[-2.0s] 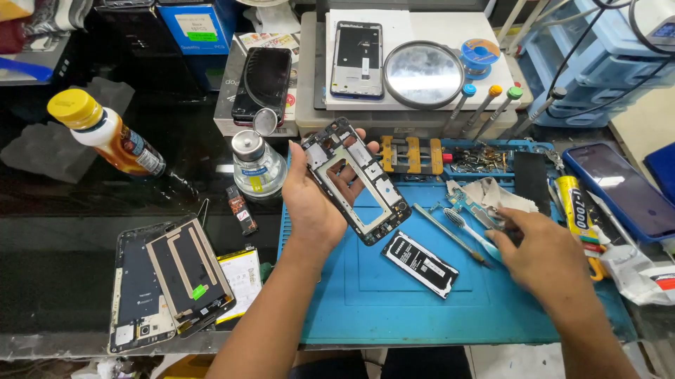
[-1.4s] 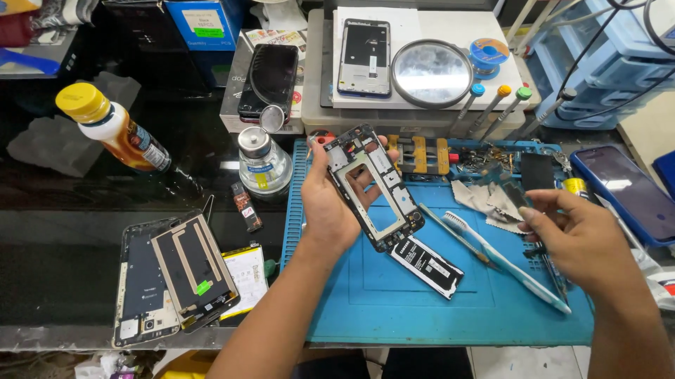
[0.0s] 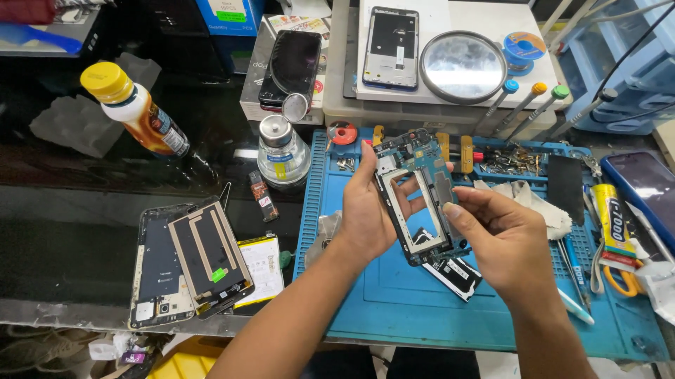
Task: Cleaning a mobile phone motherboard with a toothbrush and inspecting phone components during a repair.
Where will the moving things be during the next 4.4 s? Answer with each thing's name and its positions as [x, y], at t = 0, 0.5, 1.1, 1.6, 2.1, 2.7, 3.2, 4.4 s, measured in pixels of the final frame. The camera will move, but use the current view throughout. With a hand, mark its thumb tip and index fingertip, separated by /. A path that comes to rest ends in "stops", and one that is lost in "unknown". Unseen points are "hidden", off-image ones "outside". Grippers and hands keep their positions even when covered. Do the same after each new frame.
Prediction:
phone midframe chassis: [416, 202] [414, 197] [419, 196] [425, 214] [428, 216] [434, 261] stops
blue phone motherboard: [443, 189] [453, 188] [469, 187] [496, 208] [496, 211] [474, 214] [448, 252] [379, 330]
light blue and white toothbrush: [570, 303] [570, 303] [570, 303] [570, 303] [570, 303] [545, 280] [529, 266] [324, 149]
left hand: [366, 141]/[427, 146] [364, 145]/[412, 142] [366, 141]/[428, 144] [410, 158]/[422, 166] [418, 185]/[392, 149] [376, 185]/[384, 159] [441, 264]/[433, 262] [382, 335]/[384, 310]
right hand: [449, 215]/[449, 191] [455, 211]/[459, 187] [474, 211]/[473, 186] [505, 239]/[516, 210] [504, 243]/[515, 215] [491, 226]/[478, 204] [519, 246]/[510, 221] [366, 160]/[332, 140]

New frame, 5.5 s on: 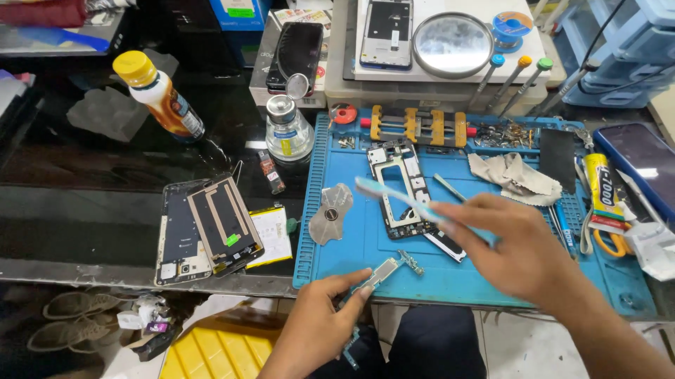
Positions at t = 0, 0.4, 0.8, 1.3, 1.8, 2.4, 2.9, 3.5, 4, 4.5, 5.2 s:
light blue and white toothbrush: [432, 215] [470, 295] [470, 290] [478, 293] [461, 283] [448, 285] [465, 301] [456, 298] [471, 312] [450, 287] [455, 291]
right hand: [448, 230]/[431, 204] [502, 323]/[482, 289] [499, 315]/[481, 284] [514, 326]/[494, 289] [492, 308]/[470, 277] [480, 312]/[461, 280] [497, 339]/[479, 299] [485, 331]/[468, 295] [501, 350]/[481, 309] [478, 320]/[459, 284] [485, 323]/[466, 287]

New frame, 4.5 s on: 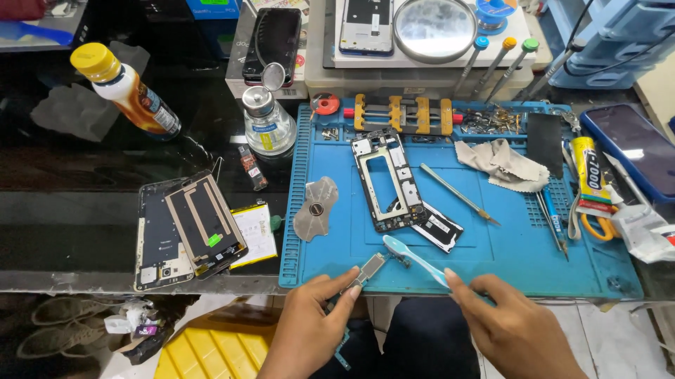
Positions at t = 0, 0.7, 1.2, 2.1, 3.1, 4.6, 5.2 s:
light blue and white toothbrush: [439, 276] [444, 280] [504, 227] [298, 109] [386, 176] [443, 283] [439, 280]
right hand: [467, 308]/[448, 273] [474, 310]/[454, 276] [532, 261]/[517, 215] [326, 117]/[318, 118] [403, 186]/[388, 167] [471, 316]/[454, 277] [466, 310]/[448, 272]

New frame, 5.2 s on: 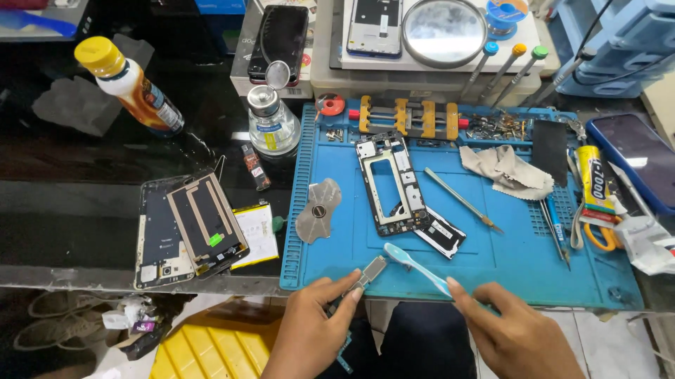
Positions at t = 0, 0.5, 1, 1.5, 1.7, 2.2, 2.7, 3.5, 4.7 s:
light blue and white toothbrush: [441, 284] [442, 282] [464, 304] [446, 287] [451, 293] [459, 293] [435, 280] [474, 290] [466, 293]
right hand: [467, 316]/[450, 277] [470, 316]/[452, 278] [503, 348]/[474, 300] [479, 321]/[457, 283] [481, 329]/[462, 287] [500, 341]/[469, 287] [473, 313]/[444, 277] [511, 327]/[484, 291] [498, 324]/[478, 289]

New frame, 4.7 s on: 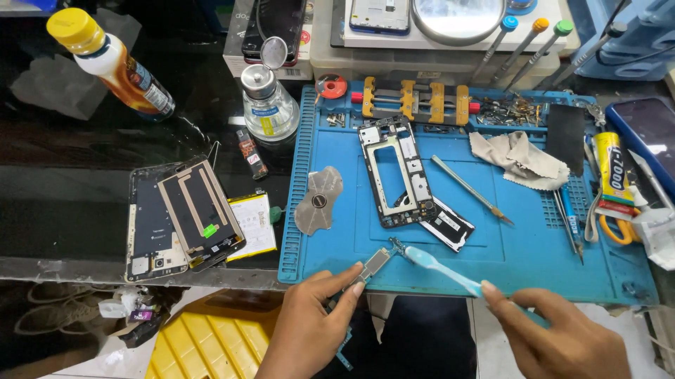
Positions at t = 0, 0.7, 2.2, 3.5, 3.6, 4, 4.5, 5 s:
blue phone motherboard: [362, 277] [362, 277] [363, 277] [369, 284] [369, 283] [369, 286] [360, 278] [381, 313]
light blue and white toothbrush: [470, 285] [466, 272] [487, 273] [482, 219] [475, 221] [487, 235] [459, 239] [491, 294]
left hand: [360, 286]/[361, 260] [360, 287]/[361, 261] [361, 287]/[363, 259] [366, 297]/[368, 264] [364, 298]/[367, 264] [361, 300]/[365, 269] [355, 298]/[351, 265] [364, 329]/[384, 312]
right hand: [503, 318]/[484, 282] [496, 302]/[477, 267] [505, 296]/[502, 278] [439, 261]/[433, 254] [435, 260]/[429, 260] [456, 260]/[433, 257] [484, 270]/[483, 222] [509, 326]/[505, 288]

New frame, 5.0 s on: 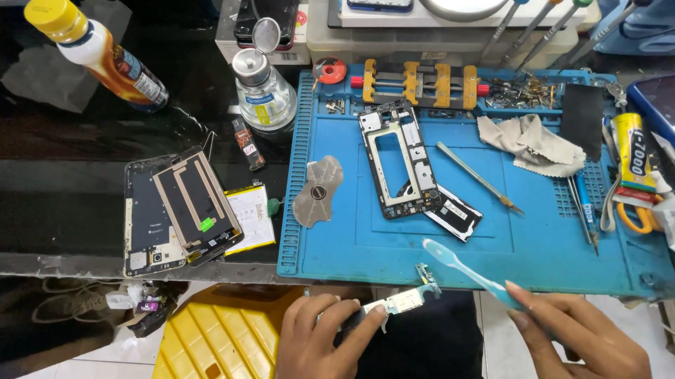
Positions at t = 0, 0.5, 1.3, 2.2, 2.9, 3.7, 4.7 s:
blue phone motherboard: [378, 307] [377, 309] [385, 314] [384, 312] [384, 312] [356, 263] [344, 263]
light blue and white toothbrush: [494, 287] [494, 271] [492, 306] [495, 308] [490, 264] [297, 85] [302, 75]
left hand: [360, 325]/[380, 307] [364, 324]/[383, 309] [379, 330]/[394, 312] [374, 328]/[391, 310] [371, 328]/[389, 309] [351, 274]/[357, 266] [341, 293]/[344, 260]
right hand: [511, 320]/[507, 281] [530, 314]/[503, 268] [537, 378]/[498, 312] [542, 364]/[505, 312] [511, 295]/[503, 260] [315, 96]/[318, 100] [323, 84]/[310, 69]

